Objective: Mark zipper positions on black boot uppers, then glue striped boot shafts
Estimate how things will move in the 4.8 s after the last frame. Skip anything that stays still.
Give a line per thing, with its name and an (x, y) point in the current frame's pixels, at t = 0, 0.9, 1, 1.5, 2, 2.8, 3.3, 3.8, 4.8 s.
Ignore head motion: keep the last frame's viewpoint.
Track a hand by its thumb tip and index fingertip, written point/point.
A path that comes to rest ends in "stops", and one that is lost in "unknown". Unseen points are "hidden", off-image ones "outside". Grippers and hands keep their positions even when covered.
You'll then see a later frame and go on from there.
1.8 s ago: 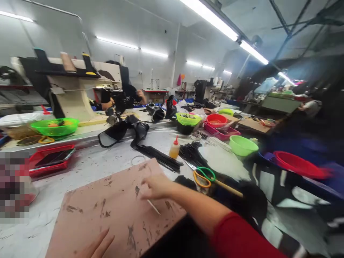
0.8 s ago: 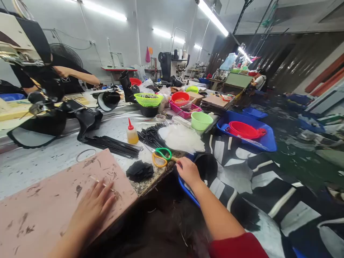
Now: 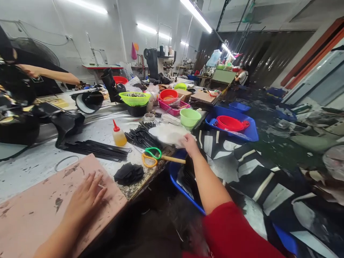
black boot upper with white stripes: hidden hidden hidden hidden hidden (215, 190) (209, 210) outside outside
white half-moon reinforcement piece: (173, 134) (169, 133) (170, 132) (167, 135) (166, 154) (158, 213) outside outside outside
left hand: (103, 189)/(100, 176) (116, 182)/(116, 172) (126, 177)/(126, 167) (159, 152)/(159, 141) (164, 140)/(166, 147) (157, 221)/(158, 225) outside unknown
right hand: (181, 140)/(183, 138) (175, 137)/(177, 138) (176, 136)/(177, 138) (173, 139)/(177, 140) (177, 148)/(178, 150) (196, 184)/(197, 178) (211, 182)/(202, 172) outside outside

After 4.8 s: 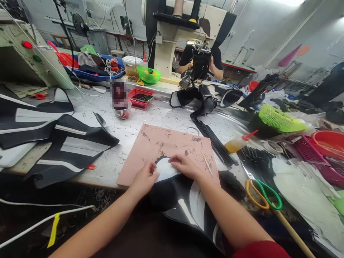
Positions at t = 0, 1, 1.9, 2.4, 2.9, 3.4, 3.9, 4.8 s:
glue squeeze bottle with red nozzle: (237, 144) (237, 144) (237, 144) (237, 144) (234, 139) (238, 139) (216, 144) (217, 141)
black boot upper with white stripes: (180, 201) (182, 197) (181, 155) (171, 148) (160, 143) (158, 147) (154, 148) (153, 148)
white half-moon reinforcement piece: (164, 169) (166, 164) (192, 133) (180, 181) (167, 163) (152, 166) (154, 169) (156, 168)
left hand: (158, 170)/(155, 170) (172, 192)/(171, 170) (152, 150)/(151, 144) (182, 161)/(183, 156) (177, 160)/(176, 148) (166, 167)/(178, 145) stops
right hand: (173, 165)/(170, 163) (176, 169)/(169, 162) (196, 140)/(193, 131) (170, 239)/(167, 188) (232, 139)/(225, 137) (242, 133)/(244, 128) (216, 139)/(222, 133) (215, 140)/(218, 135)

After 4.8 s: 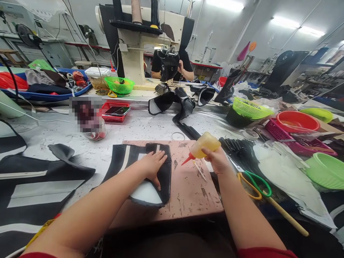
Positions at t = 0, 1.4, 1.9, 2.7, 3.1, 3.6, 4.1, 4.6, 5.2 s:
glue squeeze bottle with red nozzle: (204, 146) (190, 139) (194, 148) (196, 173) (197, 178) (195, 155) (210, 172) (255, 180) (213, 154)
black boot upper with white stripes: (140, 170) (142, 168) (143, 168) (144, 167) (144, 167) (143, 167) (143, 168) (152, 187) (138, 170)
white half-moon reinforcement piece: (146, 193) (146, 194) (145, 193) (147, 193) (147, 193) (146, 194) (148, 198) (123, 159) (114, 151)
left hand: (158, 191)/(167, 156) (159, 192)/(168, 156) (159, 191)/(167, 156) (160, 190)/(168, 155) (160, 191)/(168, 155) (160, 191)/(168, 156) (163, 188)/(155, 168) (140, 182)/(141, 189) (182, 194)/(170, 165)
right hand: (202, 148)/(203, 141) (186, 140)/(193, 136) (191, 147)/(195, 145) (193, 172)/(195, 167) (194, 180)/(198, 172) (189, 162)/(199, 151) (215, 171)/(209, 165) (270, 183)/(250, 171) (210, 159)/(215, 151)

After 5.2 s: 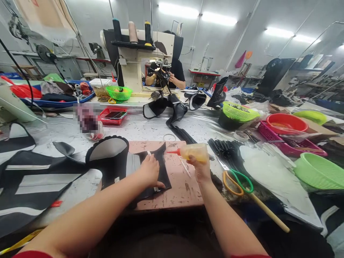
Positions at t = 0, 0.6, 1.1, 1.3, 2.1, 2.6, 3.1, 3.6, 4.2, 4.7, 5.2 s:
glue squeeze bottle with red nozzle: (192, 152) (185, 151) (182, 152) (184, 150) (187, 156) (192, 168) (193, 169) (184, 154) (206, 171) hidden hidden
black boot upper with white stripes: (128, 166) (126, 168) (126, 169) (126, 168) (126, 167) (127, 167) (127, 166) (126, 166) (126, 167) (131, 152) hidden
left hand: (166, 189)/(159, 164) (165, 190)/(159, 163) (164, 189)/(159, 163) (163, 190)/(160, 164) (164, 190)/(160, 164) (164, 189)/(161, 164) (164, 189)/(161, 164) (164, 190)/(161, 165) (161, 177)/(158, 168) (131, 134)/(133, 133) unknown
right hand: (189, 156)/(196, 150) (178, 154)/(189, 152) (177, 155)/(187, 150) (179, 153)/(188, 148) (185, 160)/(190, 153) (190, 171)/(193, 161) (192, 174)/(195, 161) (181, 159)/(189, 151) (207, 175)/(206, 164) unknown

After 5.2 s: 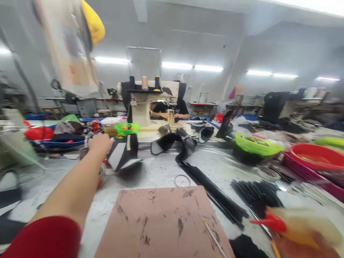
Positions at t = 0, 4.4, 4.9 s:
white half-moon reinforcement piece: hidden (318, 217) (332, 232)

